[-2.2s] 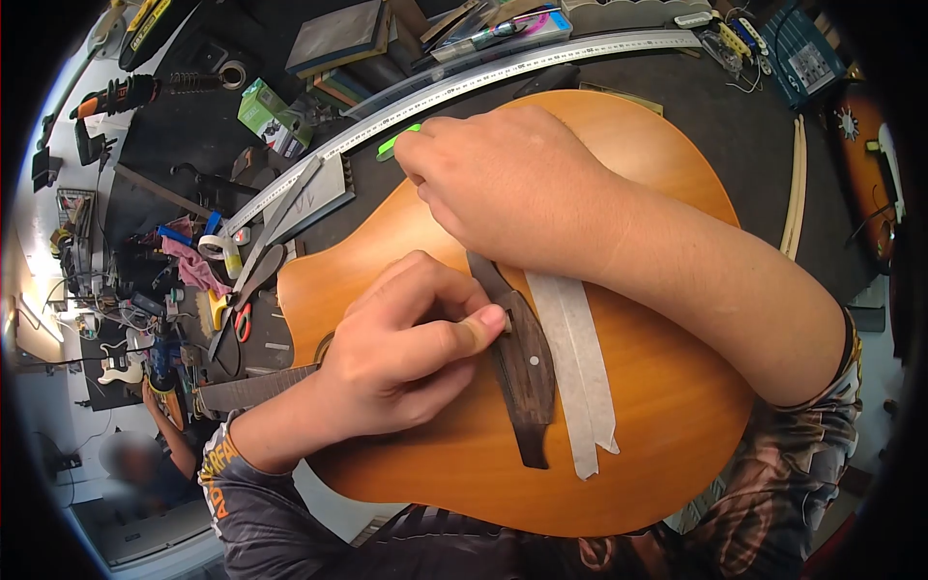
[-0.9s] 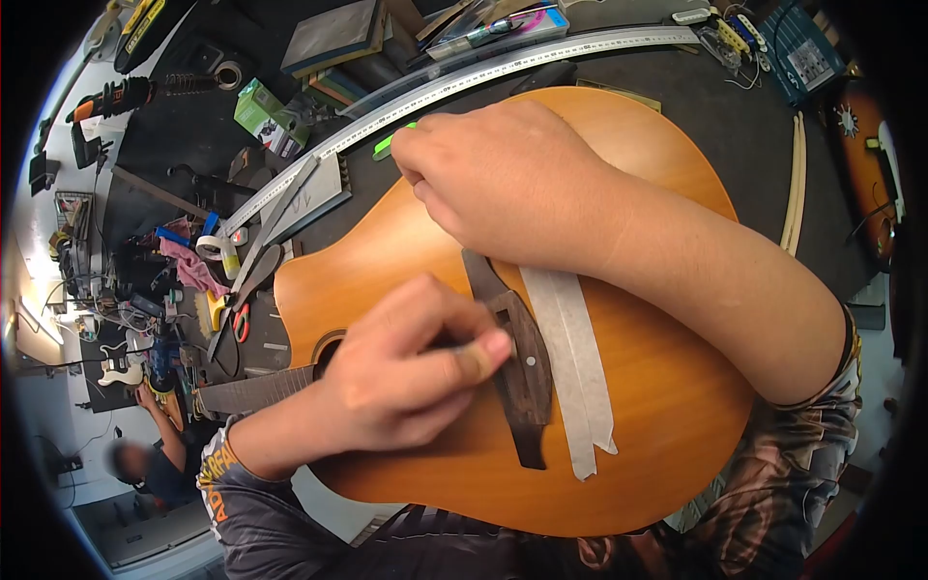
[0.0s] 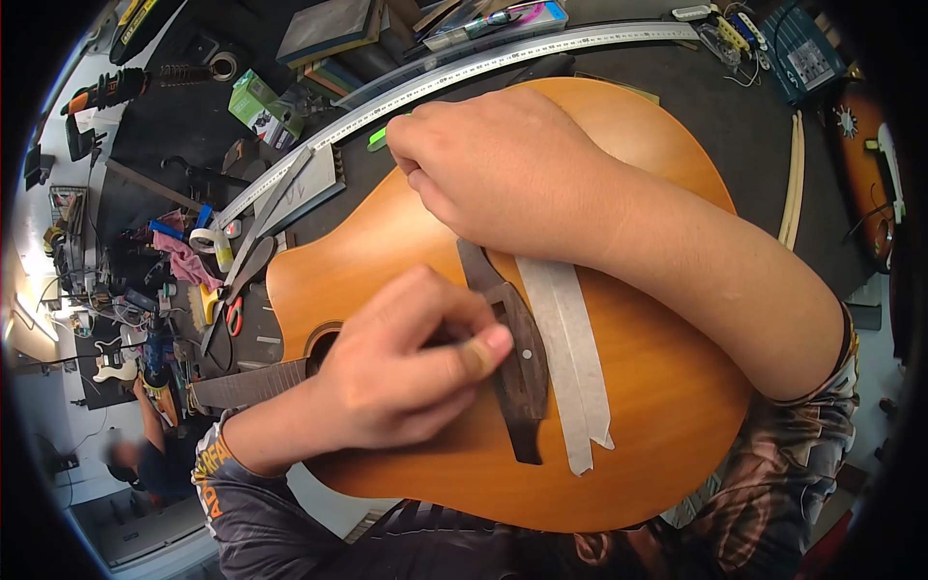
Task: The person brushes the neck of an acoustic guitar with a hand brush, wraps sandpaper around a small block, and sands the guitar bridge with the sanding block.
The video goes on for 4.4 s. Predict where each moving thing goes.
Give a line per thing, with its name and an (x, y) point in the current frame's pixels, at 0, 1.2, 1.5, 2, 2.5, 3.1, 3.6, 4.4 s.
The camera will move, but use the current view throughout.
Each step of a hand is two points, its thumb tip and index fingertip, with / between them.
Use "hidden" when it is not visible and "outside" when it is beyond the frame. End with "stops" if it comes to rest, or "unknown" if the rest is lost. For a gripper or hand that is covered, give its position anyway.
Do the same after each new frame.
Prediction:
small grey sanding block: (452, 344) (469, 414) (460, 386) (475, 413) (472, 409) (469, 377) (472, 383) (471, 407)
left hand: (479, 352)/(503, 339) (495, 415)/(519, 413) (490, 402)/(521, 394) (496, 420)/(525, 415) (495, 410)/(522, 410) (488, 394)/(521, 389) (490, 388)/(523, 387) (488, 402)/(517, 399)

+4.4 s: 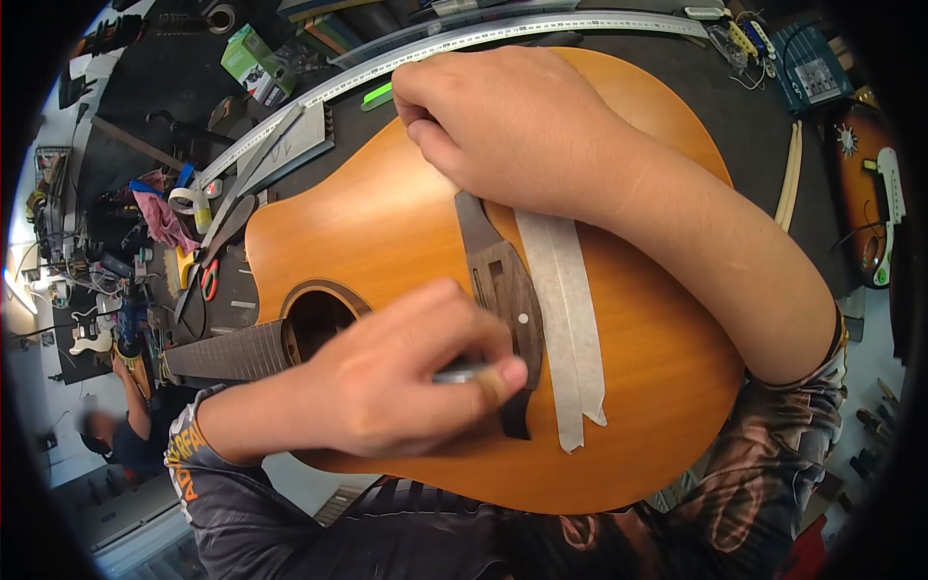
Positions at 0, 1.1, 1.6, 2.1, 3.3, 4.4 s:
strip of sandpaper: hidden hidden hidden (495, 303) (496, 293) (498, 276)
left hand: (478, 369)/(512, 366) (459, 317)/(485, 305) (468, 342)/(491, 331) (452, 311)/(491, 300) (463, 316)/(493, 301) (475, 305)/(492, 293)

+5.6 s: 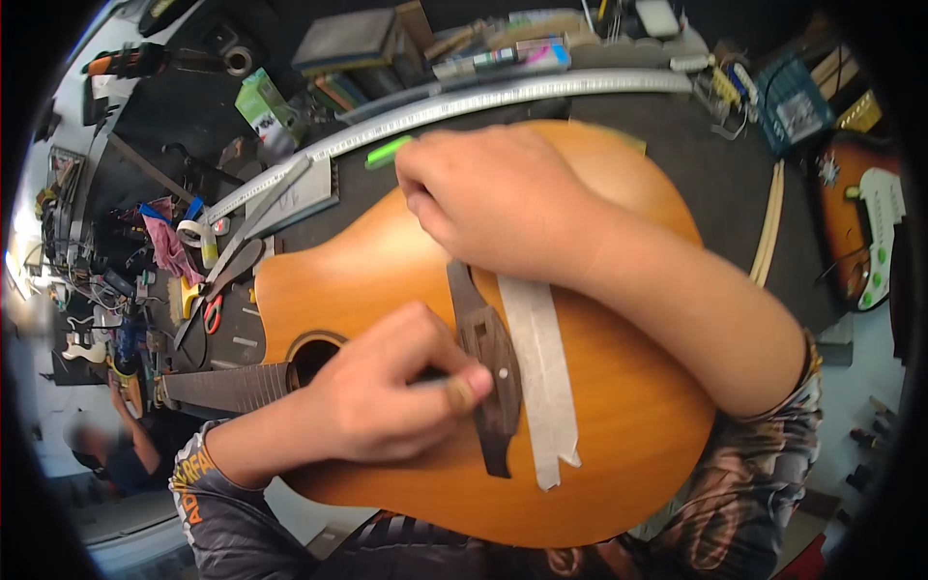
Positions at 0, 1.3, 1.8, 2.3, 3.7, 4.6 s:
small grey sanding block: (432, 381) (276, 479) (266, 496) (255, 530) (320, 547) (300, 571)
strip of sandpaper: hidden (273, 465) (315, 503) (306, 557) (367, 571) (349, 570)
left hand: (462, 386)/(484, 389) (244, 446)/(252, 409) (294, 483)/(277, 499) (301, 549)/(281, 554) (345, 567)/(356, 545) outside/(302, 571)
right hand: (429, 196)/(432, 183) (325, 504)/(318, 506) (367, 502)/(347, 519) (337, 558)/(308, 560) outside/(362, 558) (394, 578)/(402, 548)

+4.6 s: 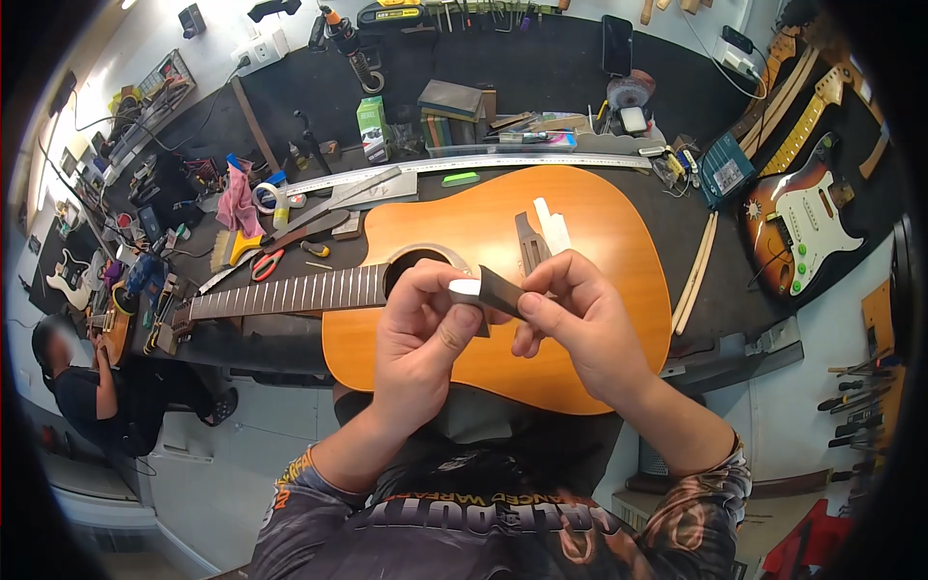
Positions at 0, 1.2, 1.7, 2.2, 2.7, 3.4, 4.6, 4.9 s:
small grey sanding block: (464, 291) (507, 297) (527, 352) (520, 315) (522, 239) hidden (518, 279) (517, 277)
strip of sandpaper: (499, 293) (515, 296) (534, 351) (535, 317) (536, 238) (534, 256) (544, 278) (543, 277)
left hand: (472, 314)/(471, 284) (496, 309)/(520, 270) (503, 365)/(548, 326) (516, 340)/(547, 285) (524, 257)/(551, 207) (529, 263)/(531, 255) (534, 288)/(551, 275) (534, 286)/(545, 273)
right hand: (526, 301)/(526, 290) (515, 316)/(517, 307) (523, 365)/(535, 357) (539, 335)/(540, 324) (540, 252)/(547, 249) (513, 185)/(515, 192) (477, 192)/(486, 198) (479, 192)/(486, 198)

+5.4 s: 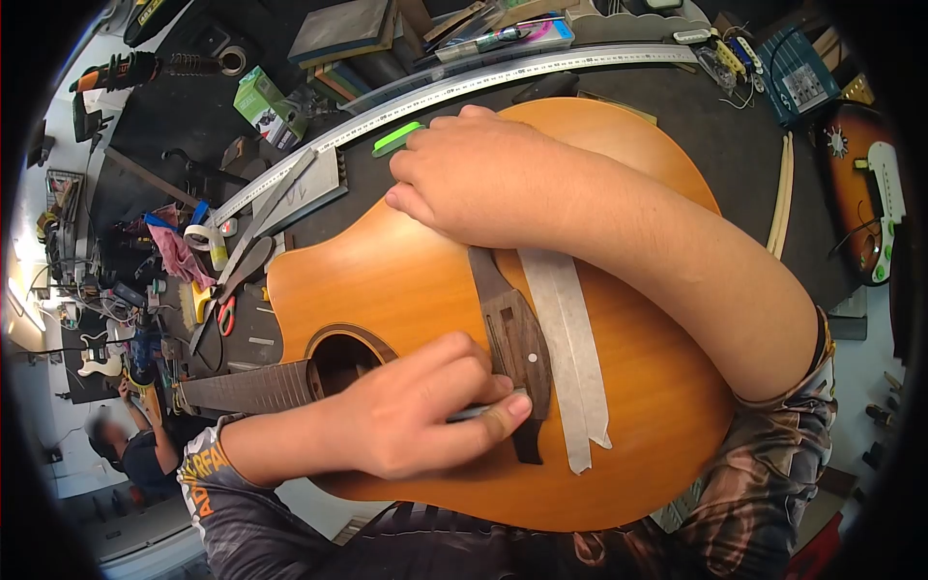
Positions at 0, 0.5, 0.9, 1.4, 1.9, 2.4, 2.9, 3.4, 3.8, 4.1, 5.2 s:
small grey sanding block: (473, 412) (469, 385) (471, 394) (475, 404) (473, 418) (472, 401) (461, 363) (467, 384) (471, 399) (475, 413) hidden
strip of sandpaper: (519, 393) hidden hidden hidden (518, 399) (520, 385) (505, 388) (490, 392) (486, 368) (519, 397) (481, 333)
left hand: (508, 410)/(527, 401) (497, 374)/(515, 368) (492, 346)/(501, 353) (502, 390)/(514, 398) (502, 416)/(514, 408) (503, 390)/(514, 395) (500, 367)/(506, 358) (496, 368)/(507, 375) (489, 367)/(500, 372) (502, 393)/(511, 406) (477, 330)/(491, 327)

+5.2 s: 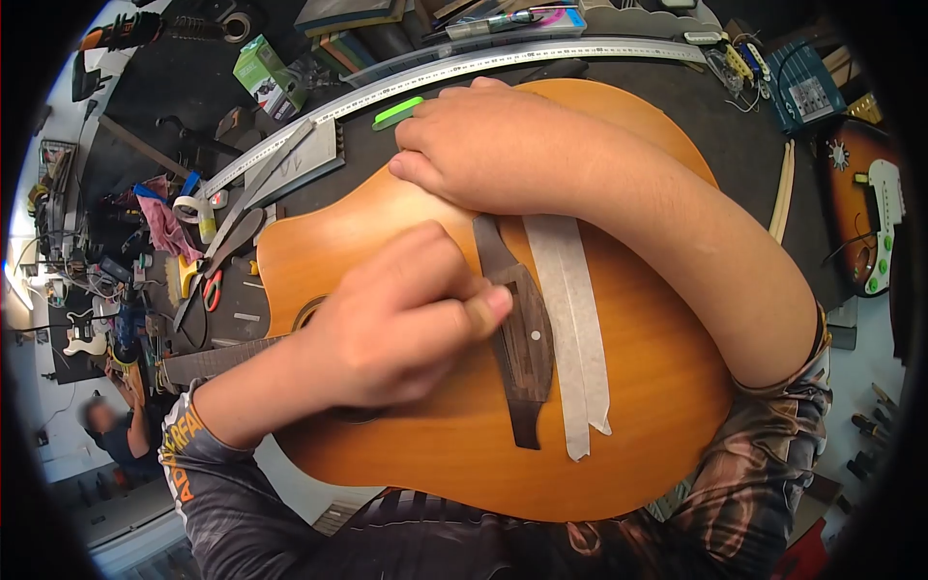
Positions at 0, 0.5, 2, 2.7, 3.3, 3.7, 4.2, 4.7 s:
strip of sandpaper: (484, 309) (491, 336) (500, 371) (491, 326) (494, 352) (504, 390) (517, 380) hidden
left hand: (480, 306)/(495, 303) (489, 328)/(507, 326) (498, 358)/(519, 359) (486, 329)/(492, 334) (485, 347)/(500, 340) (498, 368)/(508, 367) (492, 386)/(506, 385) (490, 364)/(505, 359)

